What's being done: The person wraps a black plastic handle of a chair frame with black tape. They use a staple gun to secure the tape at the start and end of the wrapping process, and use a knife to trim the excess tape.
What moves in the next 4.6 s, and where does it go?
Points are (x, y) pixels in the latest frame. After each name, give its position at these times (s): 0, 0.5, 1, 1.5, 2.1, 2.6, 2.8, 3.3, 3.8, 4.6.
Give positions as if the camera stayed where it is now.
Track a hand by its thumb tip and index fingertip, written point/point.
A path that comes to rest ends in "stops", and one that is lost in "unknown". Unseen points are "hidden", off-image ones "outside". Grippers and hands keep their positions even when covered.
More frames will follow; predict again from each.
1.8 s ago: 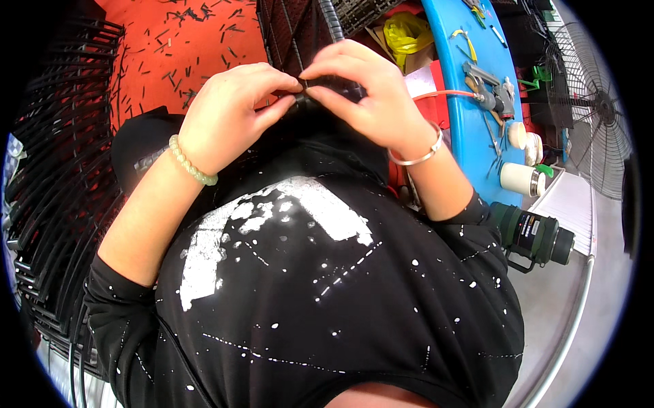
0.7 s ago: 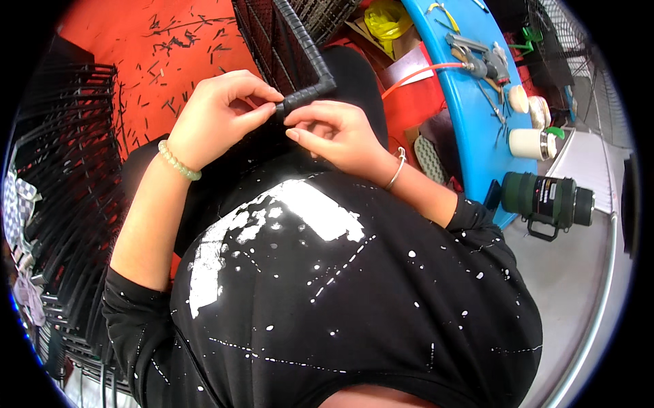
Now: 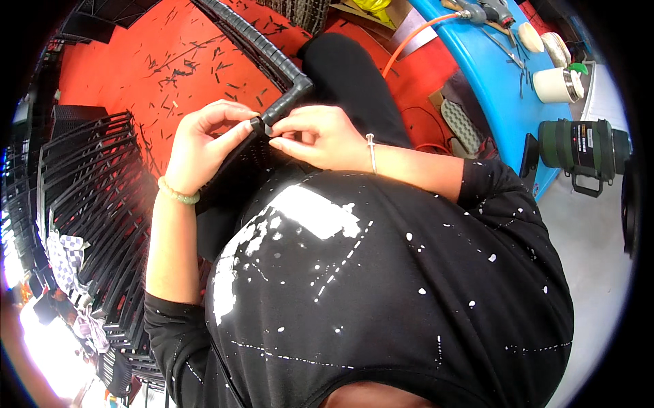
black woven chair frame: (268, 76) (252, 86) (232, 89) (241, 84) (236, 84) (238, 83) (234, 81) (239, 80) (253, 77) (254, 73)
left hand: (247, 127)/(254, 119) (268, 146)/(259, 115) (269, 137)/(259, 115) (256, 132)/(255, 117) (254, 130)/(256, 117) (254, 131)/(255, 117) (255, 132)/(256, 117) (256, 137)/(255, 116) (259, 139)/(252, 114) (264, 133)/(258, 113)
right hand: (274, 146)/(272, 131) (290, 126)/(294, 127) (301, 126)/(299, 121) (287, 129)/(286, 124) (285, 125)/(273, 118) (286, 125)/(276, 120) (287, 124)/(276, 120) (279, 121)/(278, 108) (281, 122)/(276, 106) (284, 128)/(276, 107)

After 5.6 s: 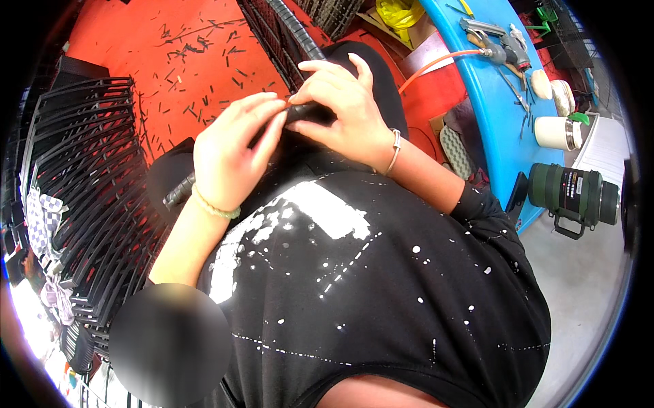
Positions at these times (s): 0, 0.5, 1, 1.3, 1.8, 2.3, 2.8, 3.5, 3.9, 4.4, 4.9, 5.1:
black woven chair frame: (286, 56) (293, 58) (300, 66) (301, 78) (290, 74) (284, 75) (285, 68) (295, 62) (292, 61) (278, 66) (293, 38) (291, 37)
left hand: (277, 118)/(277, 101) (279, 119)/(278, 108) (279, 118)/(279, 107) (282, 115)/(280, 107) (281, 110)/(281, 102) (282, 111)/(281, 106) (280, 113)/(279, 108) (287, 127)/(284, 107) (284, 122)/(284, 110) (276, 121)/(279, 119) (256, 121)/(261, 117) (258, 121)/(261, 116)
right hand: (297, 126)/(302, 105) (296, 126)/(298, 105) (301, 131)/(307, 113) (305, 142)/(307, 130) (296, 129)/(302, 124) (291, 134)/(298, 89) (291, 124)/(297, 100) (295, 124)/(300, 103) (296, 128)/(301, 105) (290, 128)/(300, 109) (270, 146)/(276, 122) (269, 144)/(274, 124)

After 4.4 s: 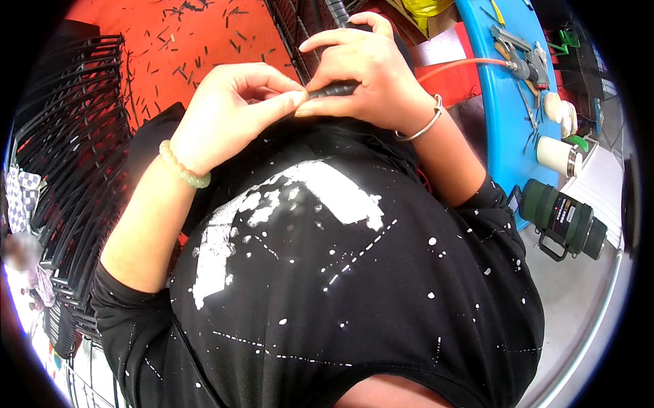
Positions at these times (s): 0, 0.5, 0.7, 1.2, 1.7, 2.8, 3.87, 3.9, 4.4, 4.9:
black woven chair frame: (305, 36) (328, 8) (325, 6) (322, 13) (325, 14) (315, 23) (323, 18) (324, 18) (331, 38) (316, 45)
left hand: (293, 100)/(295, 98) (268, 97)/(272, 92) (269, 97)/(272, 91) (262, 96)/(268, 93) (269, 97)/(284, 90) (255, 107)/(262, 104) (274, 106)/(298, 93) (273, 106)/(297, 93) (291, 107)/(306, 107) (304, 105)/(318, 110)
right hand: (307, 111)/(323, 91) (283, 129)/(293, 102) (280, 126)/(290, 104) (286, 126)/(295, 103) (287, 127)/(293, 112) (275, 127)/(281, 108) (279, 125)/(288, 109) (280, 125)/(288, 108) (308, 124)/(308, 98) (310, 120)/(322, 94)

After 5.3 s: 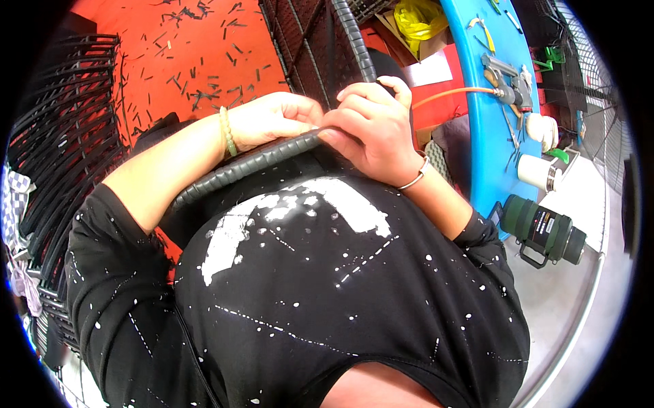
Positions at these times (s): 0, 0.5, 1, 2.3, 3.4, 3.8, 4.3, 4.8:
black woven chair frame: (325, 71) (317, 72) (309, 73) (305, 66) (291, 102) (294, 104) (298, 119) (268, 131)
left hand: (314, 130)/(317, 134) (323, 127)/(325, 132) (323, 127)/(328, 132) (329, 123)/(333, 128) (159, 207)/(196, 181) (161, 223)/(202, 199) (156, 243)/(209, 201) (152, 221)/(219, 204)
right hand: (319, 136)/(332, 125) (322, 124)/(336, 121) (326, 119)/(338, 116) (321, 99)/(337, 108) (331, 158)/(322, 109) (336, 166)/(339, 113) (349, 181)/(360, 134) (362, 168)/(376, 122)

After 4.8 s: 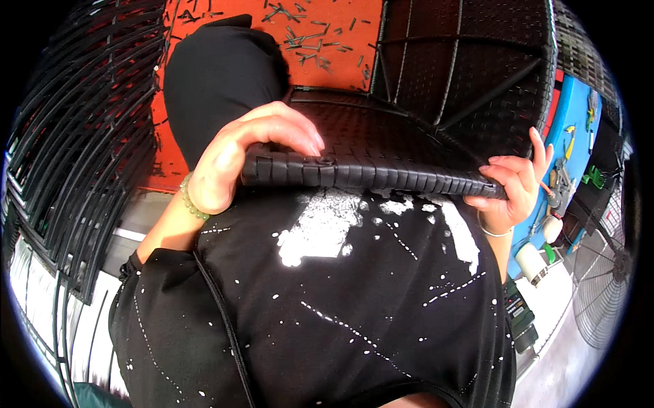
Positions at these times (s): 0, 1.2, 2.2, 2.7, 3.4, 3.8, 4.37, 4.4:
black woven chair frame: (419, 117) (391, 76) (394, 53) (412, 52) (431, 71) (472, 102) (478, 104) (480, 107)
left hand: (224, 147)/(306, 155) (287, 106)/(312, 129) (291, 93)/(305, 123) (281, 82)/(313, 94) (288, 133)/(297, 93) (292, 126)/(298, 85) (281, 110)/(281, 76) (281, 110)/(282, 76)
right hand: (455, 200)/(486, 169) (343, 201)/(315, 162) (348, 186)/(323, 151) (358, 156)/(341, 123) (348, 142)/(349, 111) (332, 128)/(341, 96) (348, 118)/(356, 82) (348, 118)/(356, 82)

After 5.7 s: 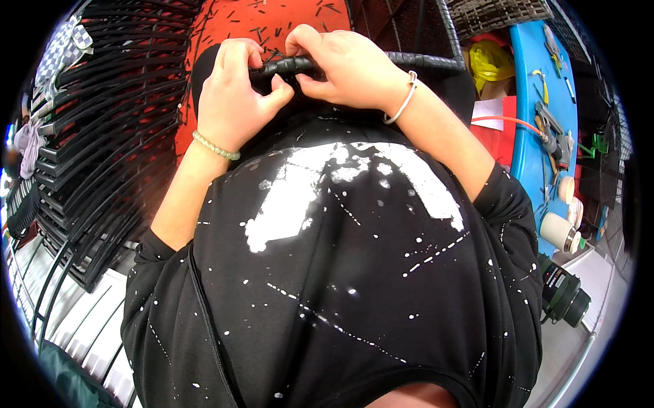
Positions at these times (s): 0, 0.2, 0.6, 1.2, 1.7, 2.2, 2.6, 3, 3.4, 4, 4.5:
black woven chair frame: (393, 39) (397, 38) (390, 34) (348, 61) (325, 51) (337, 50) (352, 49) (359, 51) (356, 52) (372, 36) (378, 30)
left hand: (275, 78)/(254, 63) (274, 78)/(256, 62) (281, 88)/(275, 66) (271, 144)/(274, 113) (229, 85)/(261, 90) (272, 53)/(293, 83) (297, 41)/(308, 81) (300, 43)/(300, 78) (292, 49)/(289, 76) (289, 60)/(292, 70) (285, 48)/(289, 69)
right hand: (299, 76)/(298, 50) (299, 77)/(298, 52) (306, 88)/(304, 63) (344, 108)/(361, 80) (353, 125)/(365, 87) (355, 119)/(368, 84) (369, 122)/(376, 86) (364, 118)/(382, 91) (357, 116)/(381, 90) (347, 97)/(368, 78) (301, 98)/(312, 67)

